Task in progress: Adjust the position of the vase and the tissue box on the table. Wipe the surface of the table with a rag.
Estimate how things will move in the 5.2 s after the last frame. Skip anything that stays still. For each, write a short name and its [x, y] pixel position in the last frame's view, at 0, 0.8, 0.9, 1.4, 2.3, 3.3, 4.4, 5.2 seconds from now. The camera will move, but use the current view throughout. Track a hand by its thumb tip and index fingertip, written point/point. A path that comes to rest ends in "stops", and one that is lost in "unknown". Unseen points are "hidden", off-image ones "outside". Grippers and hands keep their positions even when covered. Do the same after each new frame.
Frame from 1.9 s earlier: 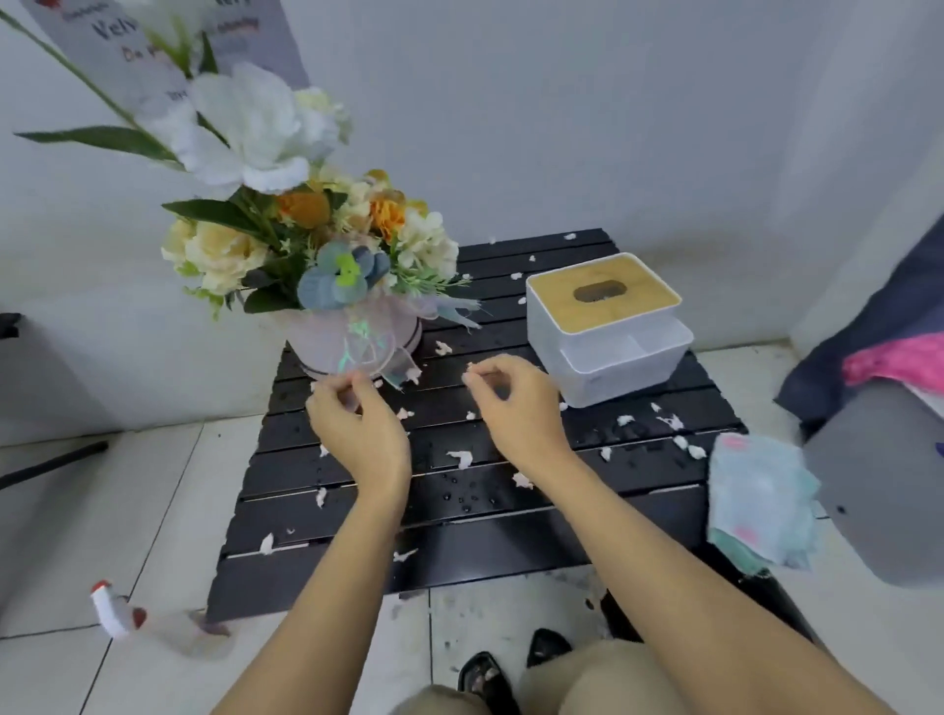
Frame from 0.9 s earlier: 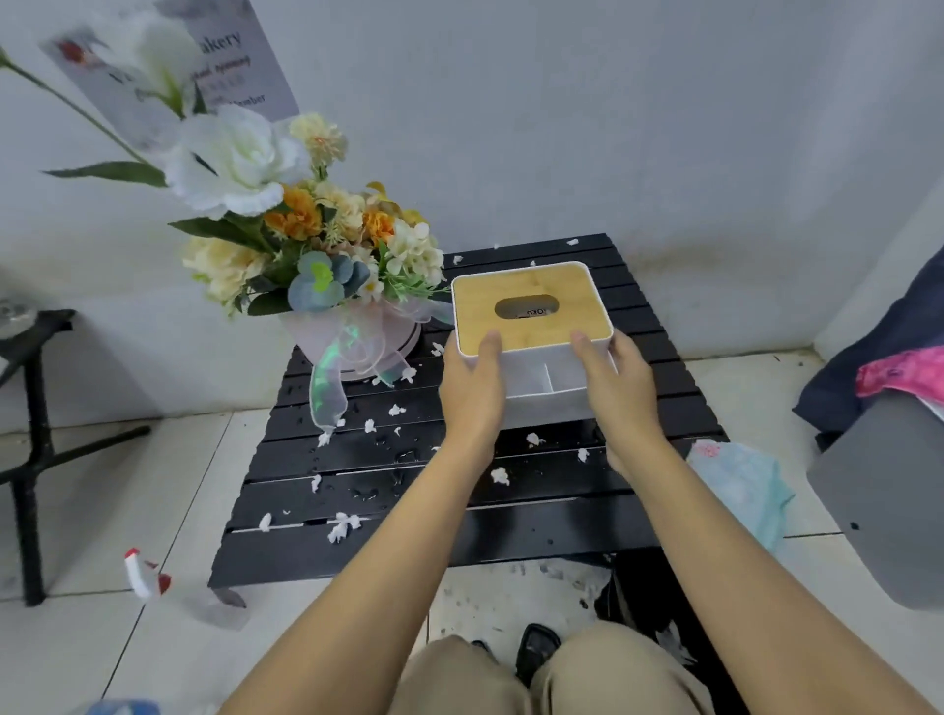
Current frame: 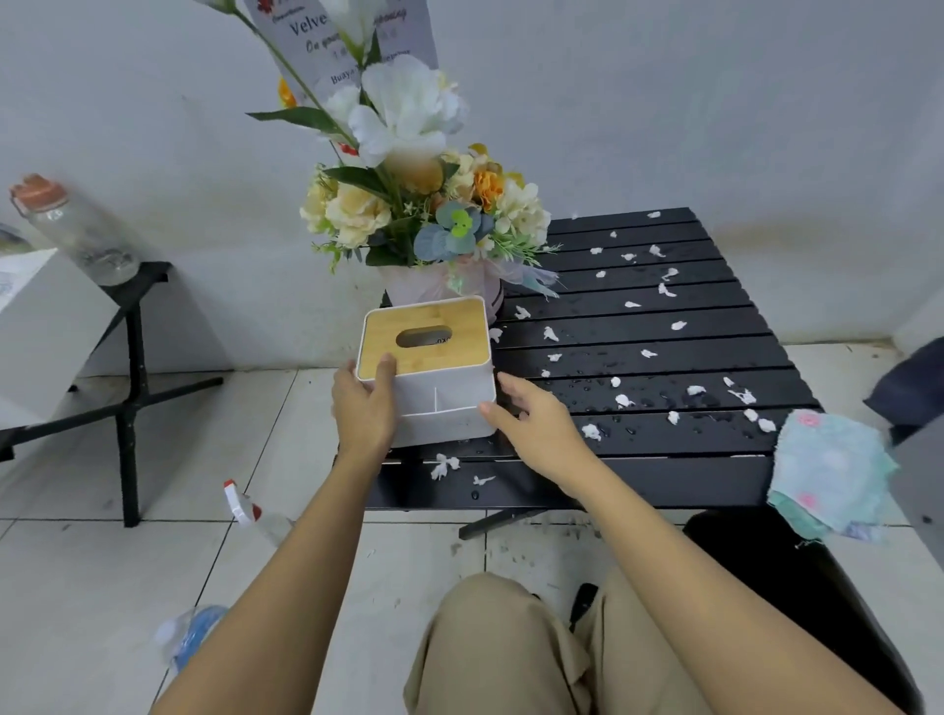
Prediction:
white tissue box with wooden lid: [428, 369] [393, 381] stops
light teal rag: [829, 472] [878, 455] [862, 446] [711, 310] [667, 195] [688, 210] [689, 210] [721, 255]
left hand: [389, 354]/[371, 363] [896, 481]/[820, 436] [867, 468]/[820, 435] [715, 283]/[710, 297] [657, 204]/[653, 207] [682, 218]/[678, 223] [669, 222]/[676, 218] [709, 273]/[702, 278]
right hand: [481, 405]/[490, 373] [926, 448]/[916, 436] [929, 436]/[919, 425] [749, 300]/[760, 284] [742, 284]/[740, 263] [744, 280]/[737, 262] [749, 279]/[739, 264] [766, 314]/[760, 288]

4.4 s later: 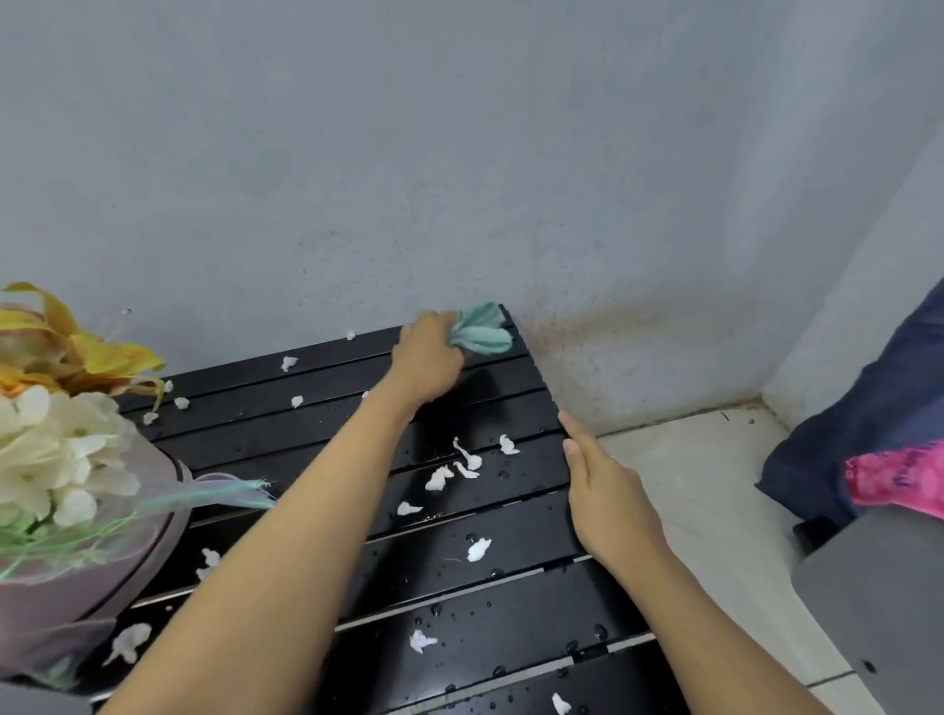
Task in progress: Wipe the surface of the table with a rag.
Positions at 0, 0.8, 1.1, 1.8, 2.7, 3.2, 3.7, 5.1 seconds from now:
light teal rag: [478, 330] [519, 415] [499, 388] [572, 508] [532, 461] [585, 580] outside outside
left hand: [462, 344]/[471, 336] [515, 434]/[504, 448] [470, 398]/[480, 375] [541, 521]/[569, 500] [487, 486]/[509, 438] [536, 605]/[562, 578] outside outside
right hand: [574, 438]/[559, 406] [602, 518]/[588, 464] [598, 509]/[579, 458] [602, 514]/[580, 459] [607, 500]/[583, 458] [662, 638]/[644, 568] outside/[678, 643] outside/[680, 646]

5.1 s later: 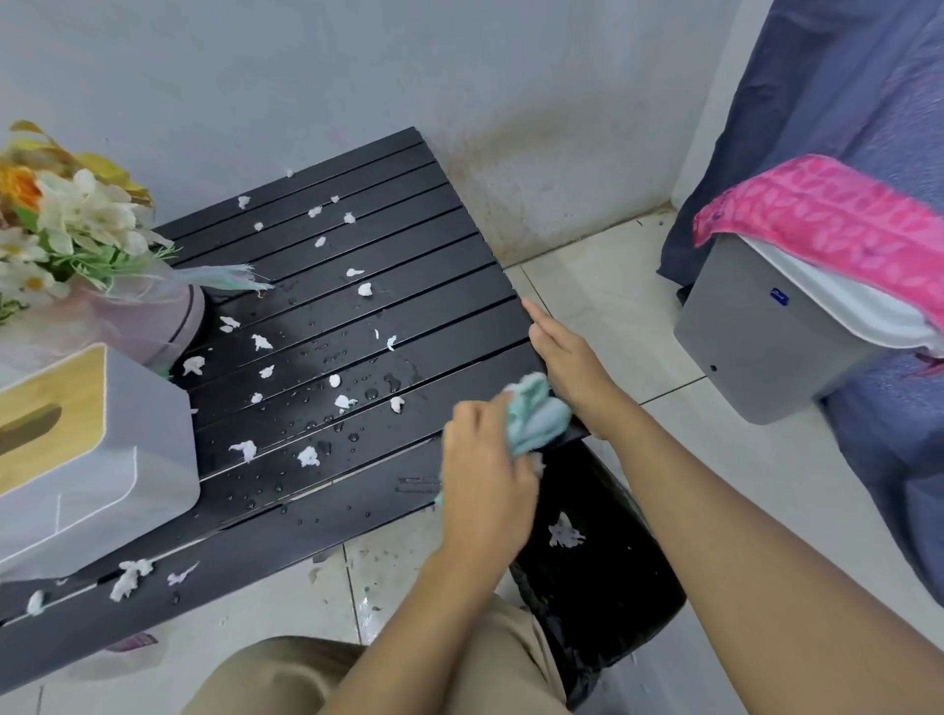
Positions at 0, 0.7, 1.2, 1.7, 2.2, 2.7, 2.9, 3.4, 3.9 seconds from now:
light teal rag: [531, 416] [484, 347] [467, 390] [326, 251] [281, 159] [293, 173] [266, 147] [286, 168] [288, 142]
left hand: [506, 445]/[518, 389] [449, 379]/[480, 330] [461, 408]/[480, 385] [337, 251]/[342, 241] [257, 180]/[276, 150] [276, 183]/[280, 175] [261, 166]/[263, 162] [274, 183]/[273, 178] [283, 159]/[281, 155]
right hand: [533, 328]/[523, 301] [532, 332]/[522, 303] [530, 327]/[524, 300] [388, 250]/[390, 228] [378, 234]/[383, 213] [376, 231]/[381, 212] [376, 230]/[380, 212] [378, 229]/[380, 212] [389, 227]/[381, 213]

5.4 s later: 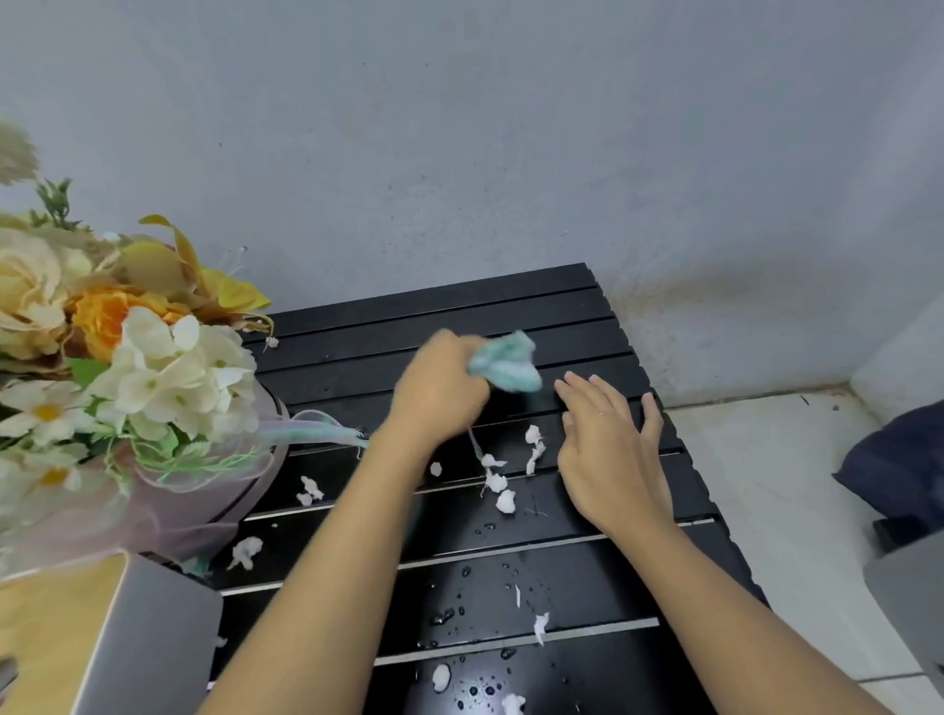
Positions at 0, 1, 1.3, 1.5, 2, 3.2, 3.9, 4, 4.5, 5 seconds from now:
light teal rag: [504, 363] [531, 440] [526, 434] [499, 357] [543, 402] [498, 329] [572, 419] [612, 519] [582, 516] [590, 537]
left hand: [472, 376]/[503, 375] [489, 461]/[521, 403] [486, 453]/[520, 409] [488, 370]/[487, 373] [508, 423]/[543, 393] [475, 352]/[473, 330] [527, 440]/[558, 389] [558, 532]/[618, 475] [529, 535]/[554, 477] [540, 564]/[571, 536]
right hand: [575, 420]/[561, 374] [588, 419]/[578, 377] [617, 527]/[605, 481] [612, 529]/[607, 482] [614, 531]/[609, 485] [675, 497]/[690, 438] [693, 492]/[687, 441] [691, 491]/[688, 439] [697, 493]/[687, 442] [768, 683]/[756, 585]

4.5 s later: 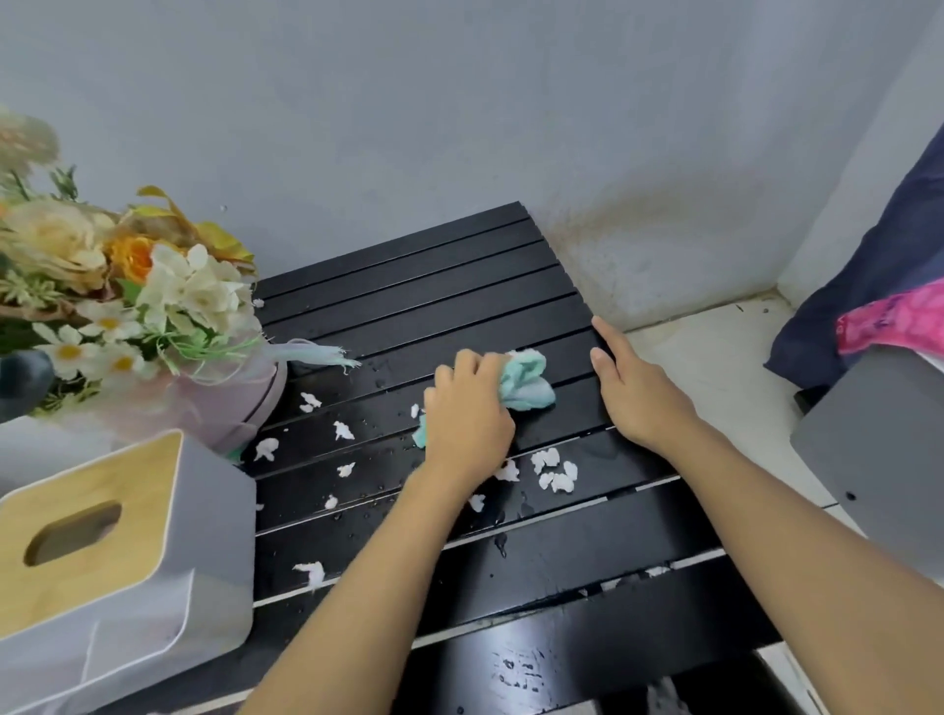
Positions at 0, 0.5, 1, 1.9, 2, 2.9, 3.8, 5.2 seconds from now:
light teal rag: [521, 382] [525, 389] [502, 400] [620, 494] [588, 463] [642, 566] [606, 486] [616, 507]
left hand: [481, 400]/[497, 358] [491, 416]/[513, 396] [490, 450]/[501, 442] [631, 576]/[625, 513] [626, 529]/[631, 528] [648, 657]/[704, 581] [600, 571]/[608, 494] [629, 616]/[627, 527]
right hand: [600, 347]/[596, 316] [642, 446]/[637, 393] [673, 482]/[662, 430] [678, 477]/[655, 429] stops

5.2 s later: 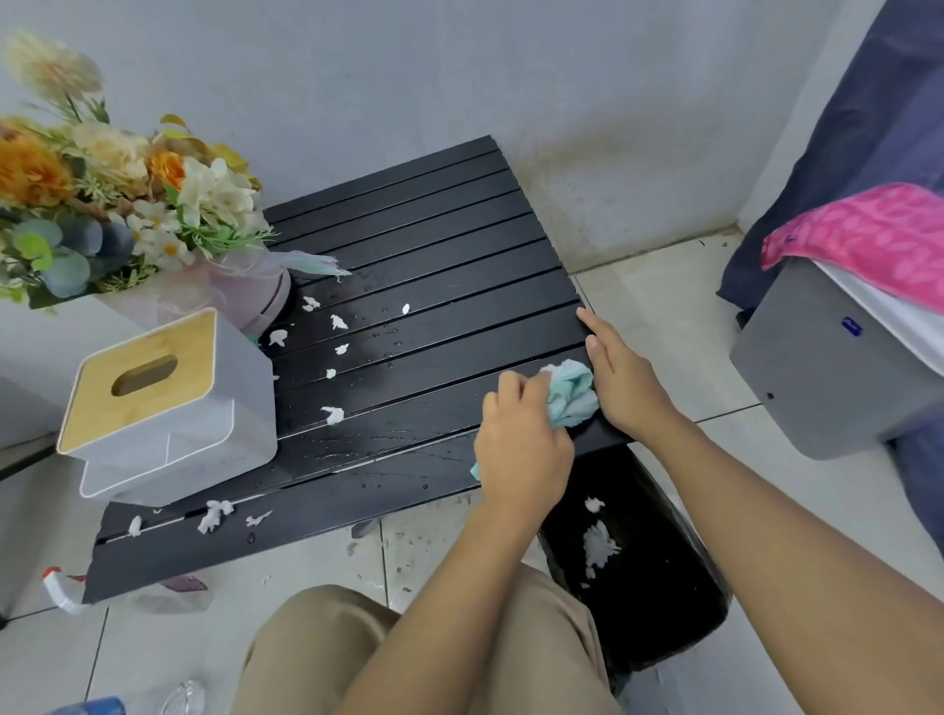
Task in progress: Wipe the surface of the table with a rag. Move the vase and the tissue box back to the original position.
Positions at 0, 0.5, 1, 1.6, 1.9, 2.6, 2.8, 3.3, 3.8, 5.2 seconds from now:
pink vase of flowers: [162, 254] [162, 254] [162, 254] [162, 254] [162, 254] [162, 254] [162, 254] [168, 245] [125, 222] hidden
light teal rag: [565, 394] [494, 345] [526, 416] [441, 423] [449, 423] [470, 428] [470, 428] [470, 428] hidden hidden
left hand: [544, 425]/[548, 371] [469, 369]/[474, 322] [493, 434]/[532, 398] [387, 418]/[375, 385] [381, 427]/[373, 387] [65, 340]/[69, 315] [38, 338]/[45, 313] [70, 292]/[143, 292] [90, 266]/[128, 258] unknown
right hand: [591, 335]/[578, 308] [594, 335]/[581, 308] [592, 336]/[582, 311] [419, 408]/[423, 366] [418, 420]/[419, 378] [227, 328]/[240, 296] [225, 297]/[241, 272] [267, 259]/[262, 258] [201, 211]/[167, 222] unknown

